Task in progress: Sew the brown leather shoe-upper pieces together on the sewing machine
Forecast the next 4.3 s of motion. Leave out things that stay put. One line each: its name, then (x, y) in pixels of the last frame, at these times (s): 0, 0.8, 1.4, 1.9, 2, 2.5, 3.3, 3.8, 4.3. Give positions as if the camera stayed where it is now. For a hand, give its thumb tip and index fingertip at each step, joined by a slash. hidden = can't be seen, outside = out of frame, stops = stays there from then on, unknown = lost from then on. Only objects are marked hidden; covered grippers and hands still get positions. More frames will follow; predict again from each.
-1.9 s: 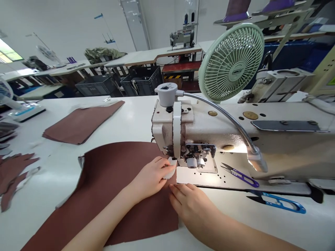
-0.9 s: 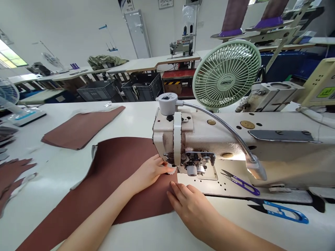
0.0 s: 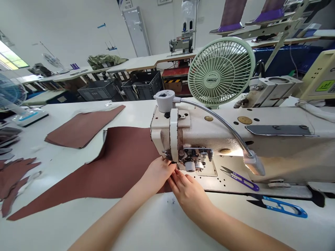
large brown leather panel: (120, 160) (120, 158) (122, 154) (122, 150) (123, 149) (123, 148) (127, 142) (131, 137) (133, 137)
left hand: (169, 167)/(171, 169) (167, 169)/(170, 173) (165, 167)/(168, 174) (166, 167)/(168, 174) (166, 167)/(167, 174) (165, 171)/(169, 178) (165, 171)/(175, 169) (161, 168)/(169, 167) (163, 167)/(169, 168)
right hand: (175, 189)/(168, 176) (172, 187)/(168, 177) (172, 187)/(166, 177) (163, 199)/(162, 181) (163, 198)/(162, 180) (160, 200)/(161, 178) (158, 193)/(162, 173) (157, 190)/(162, 169) (156, 190)/(161, 169)

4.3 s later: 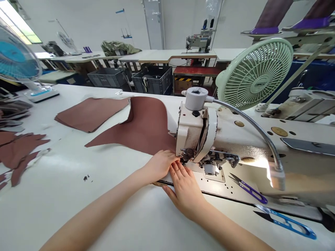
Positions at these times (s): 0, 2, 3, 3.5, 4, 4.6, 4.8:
large brown leather panel: (144, 129) (94, 114) stops
large brown leather panel: hidden (120, 178) (137, 194) (138, 191) (138, 194) (130, 215) (131, 209)
small curved leather strip with gray backing: hidden hidden hidden outside (117, 154) (173, 178) (174, 174)
left hand: (171, 163)/(177, 165) (114, 190)/(130, 179) outside outside (105, 158)/(113, 157) (167, 187)/(174, 186) (167, 182)/(173, 182)

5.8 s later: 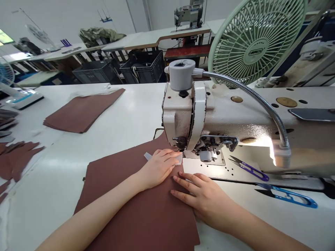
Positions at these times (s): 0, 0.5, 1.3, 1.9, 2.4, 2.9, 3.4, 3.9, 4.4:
large brown leather panel: (137, 199) (139, 197) (136, 190) (136, 182) (138, 173) (138, 165) (134, 153) (134, 150) (136, 141)
small curved leather strip with gray backing: (177, 159) (177, 158) (177, 161) (177, 156) (177, 154) (177, 152) (178, 154) (178, 156) (179, 158)
left hand: (170, 164)/(177, 165) (171, 163)/(178, 163) (170, 164)/(178, 165) (174, 156)/(179, 158) (173, 152)/(177, 155) (173, 151)/(176, 155) (176, 158)/(176, 161) (172, 156)/(171, 165) (171, 157)/(172, 163)
right hand: (185, 201)/(172, 192) (184, 199)/(172, 189) (183, 212)/(176, 193) (184, 201)/(176, 192) (180, 200)/(172, 184) (179, 195)/(171, 176) (180, 184)/(171, 167) (178, 180)/(172, 171) (175, 179)/(169, 170)

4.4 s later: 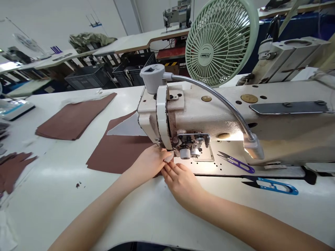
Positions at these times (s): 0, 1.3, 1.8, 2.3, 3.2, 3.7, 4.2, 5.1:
large brown leather panel: (126, 145) (125, 138) (124, 135) (125, 136) (93, 242) (104, 214) (113, 195) (96, 204)
small curved leather strip with gray backing: hidden hidden hidden hidden hidden outside outside (150, 177)
left hand: (161, 158)/(162, 164) (165, 153)/(165, 160) (163, 153)/(160, 162) (163, 155)/(160, 164) (139, 202)/(127, 210) outside unknown
right hand: (166, 179)/(160, 170) (153, 185)/(158, 165) (156, 178)/(160, 162) (155, 180)/(158, 165) (156, 187)/(144, 172) unknown

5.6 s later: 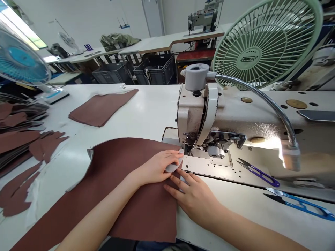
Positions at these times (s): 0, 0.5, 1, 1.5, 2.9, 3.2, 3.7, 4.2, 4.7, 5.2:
large brown leather panel: (120, 181) (128, 177) (129, 174) (129, 172) (134, 155) (136, 151) (139, 144) (139, 138) (139, 136) (141, 133)
small curved leather strip with gray backing: (173, 166) (181, 162) (182, 161) (186, 157) (186, 153) (186, 150) (189, 149) (190, 149) stops
left hand: (171, 169)/(177, 170) (178, 166)/(184, 167) (179, 164)/(184, 165) (178, 160)/(184, 163) (176, 151)/(184, 156) (180, 151)/(185, 154) (181, 149)/(183, 154) (181, 155)/(182, 157) (180, 154)/(183, 157) (181, 151)/(182, 158)
right hand: (174, 196)/(165, 186) (181, 192)/(172, 181) (182, 193)/(172, 180) (182, 197)/(174, 181) (188, 184)/(181, 173) (188, 185)/(180, 172) (189, 176)/(179, 164) (188, 168)/(181, 160) (188, 169)/(179, 162) (183, 173)/(179, 161)

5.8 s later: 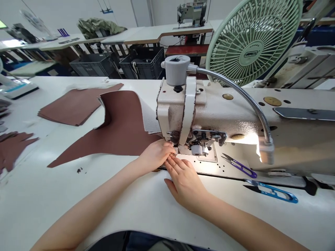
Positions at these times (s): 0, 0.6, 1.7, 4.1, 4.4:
large brown leather panel: (121, 128) (120, 121) (122, 119) (63, 110) (63, 110)
small curved leather strip with gray backing: hidden hidden hidden outside (93, 138)
left hand: (168, 152)/(171, 158) (164, 151)/(174, 151) (165, 149)/(170, 148) (1, 144)/(4, 139) (81, 144)/(95, 132)
right hand: (165, 178)/(163, 161) (164, 169)/(162, 154) (163, 169)/(161, 155) unknown

